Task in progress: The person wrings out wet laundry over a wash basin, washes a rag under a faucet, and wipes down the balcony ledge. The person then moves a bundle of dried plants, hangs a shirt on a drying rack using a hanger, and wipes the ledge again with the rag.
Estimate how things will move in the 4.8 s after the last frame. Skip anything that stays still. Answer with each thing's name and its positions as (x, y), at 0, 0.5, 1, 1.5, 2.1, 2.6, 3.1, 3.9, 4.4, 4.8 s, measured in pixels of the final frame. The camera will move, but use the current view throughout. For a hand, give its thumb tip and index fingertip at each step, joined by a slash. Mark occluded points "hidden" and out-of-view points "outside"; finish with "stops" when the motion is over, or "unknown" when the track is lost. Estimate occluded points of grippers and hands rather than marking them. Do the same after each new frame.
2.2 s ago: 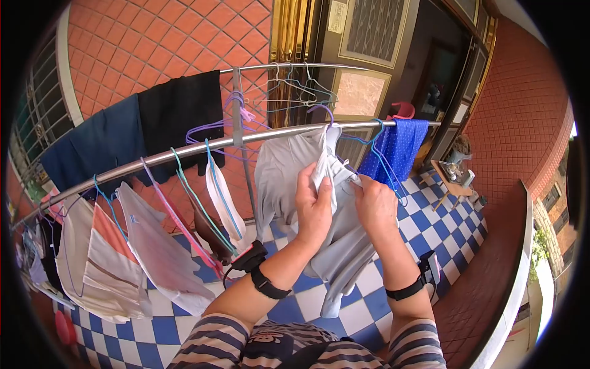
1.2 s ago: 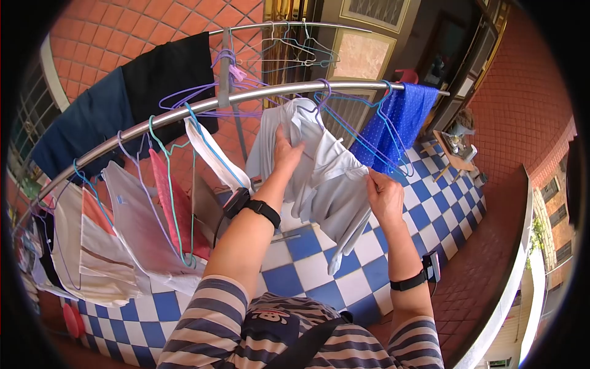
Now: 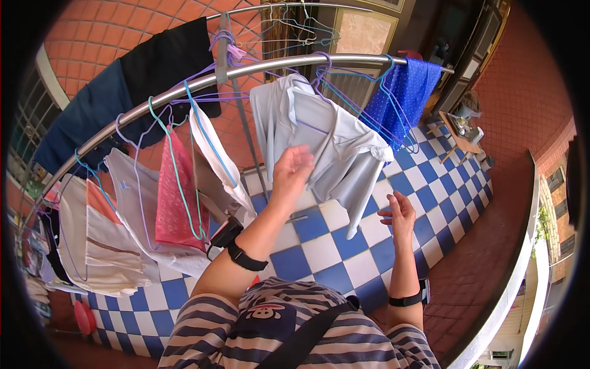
left hand: (311, 159)/(310, 148) (401, 338)/(416, 342) (352, 282)/(373, 290) (243, 216)/(265, 196) (294, 263)/(330, 217) (377, 288)/(386, 239) outside unknown
right hand: (393, 194)/(394, 190) (369, 234)/(366, 236) (347, 249)/(345, 253) (321, 261)/(322, 264) (304, 244)/(305, 247) (302, 260)/(306, 260) (217, 331)/(222, 327) unknown

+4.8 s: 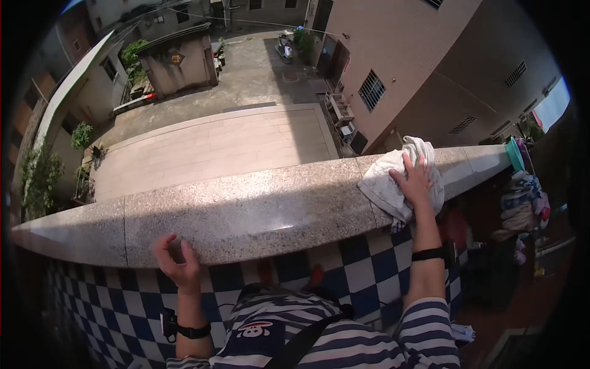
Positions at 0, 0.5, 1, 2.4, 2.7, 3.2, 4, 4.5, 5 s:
white towel rag: (403, 183) (403, 170) (210, 218) (381, 181) (442, 162) (485, 164) (492, 163) (500, 162) (501, 161)
left hand: (184, 239)/(176, 235) (182, 236)/(173, 230) (151, 249)/(141, 238) (458, 211)/(463, 197) (464, 201)/(466, 192) (462, 196)/(462, 185) (502, 177)/(502, 169) (506, 169)/(506, 163) (506, 171)/(504, 158)
right hand: (391, 171)/(405, 154) (390, 154)/(394, 145) (177, 260)/(175, 223) (367, 214)/(358, 188) (445, 152)/(444, 145) (482, 162)/(484, 155) (491, 176)/(494, 160) (513, 159)/(510, 162) (519, 165)/(517, 167)

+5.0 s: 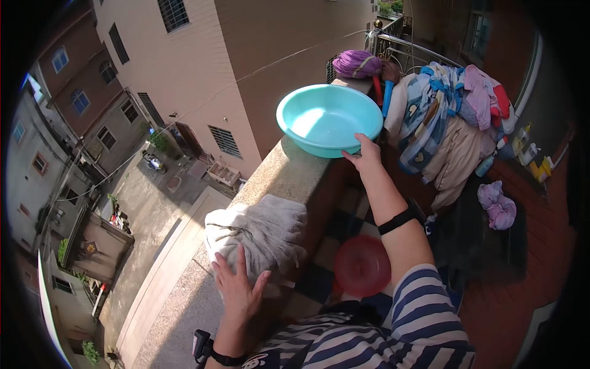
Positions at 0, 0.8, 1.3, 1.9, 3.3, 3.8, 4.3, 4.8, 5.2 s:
white towel rag: (255, 238) (318, 155) (318, 141) (321, 141) (343, 99) (357, 97) (390, 109) stops
turquoise plastic basin: (329, 120) (386, 253) (368, 236) (369, 220) stops
left hand: (267, 272)/(238, 247) (332, 127)/(311, 115) (329, 108)/(307, 103) (331, 107)/(312, 109) (365, 109)/(348, 98) (355, 89)/(350, 83) (498, 248)/(502, 250) (528, 291)/(525, 291) (496, 286)/(492, 284)
right hand: (355, 131)/(358, 133) (401, 248)/(402, 252) (381, 226)/(381, 231) (382, 251)/(380, 252) (428, 308)/(424, 310) (383, 344)/(378, 345) (458, 317)/(458, 309) (475, 329)/(477, 322) (477, 326)/(467, 330)

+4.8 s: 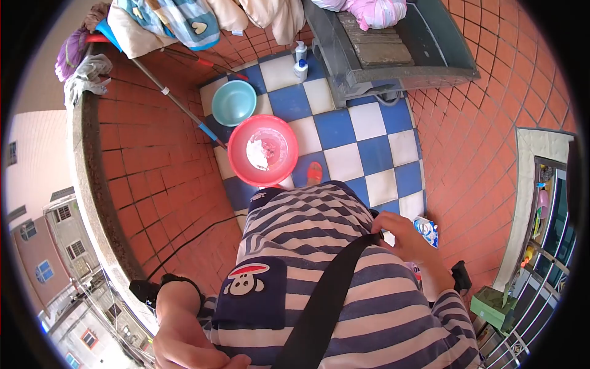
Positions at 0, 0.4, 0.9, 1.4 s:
left hand: outside (264, 288)/(264, 273) (229, 237)/(232, 239) (217, 241)/(219, 245)
right hand: (379, 240)/(375, 229) (384, 228)/(376, 228) (325, 170)/(327, 177) (285, 194)/(298, 199)

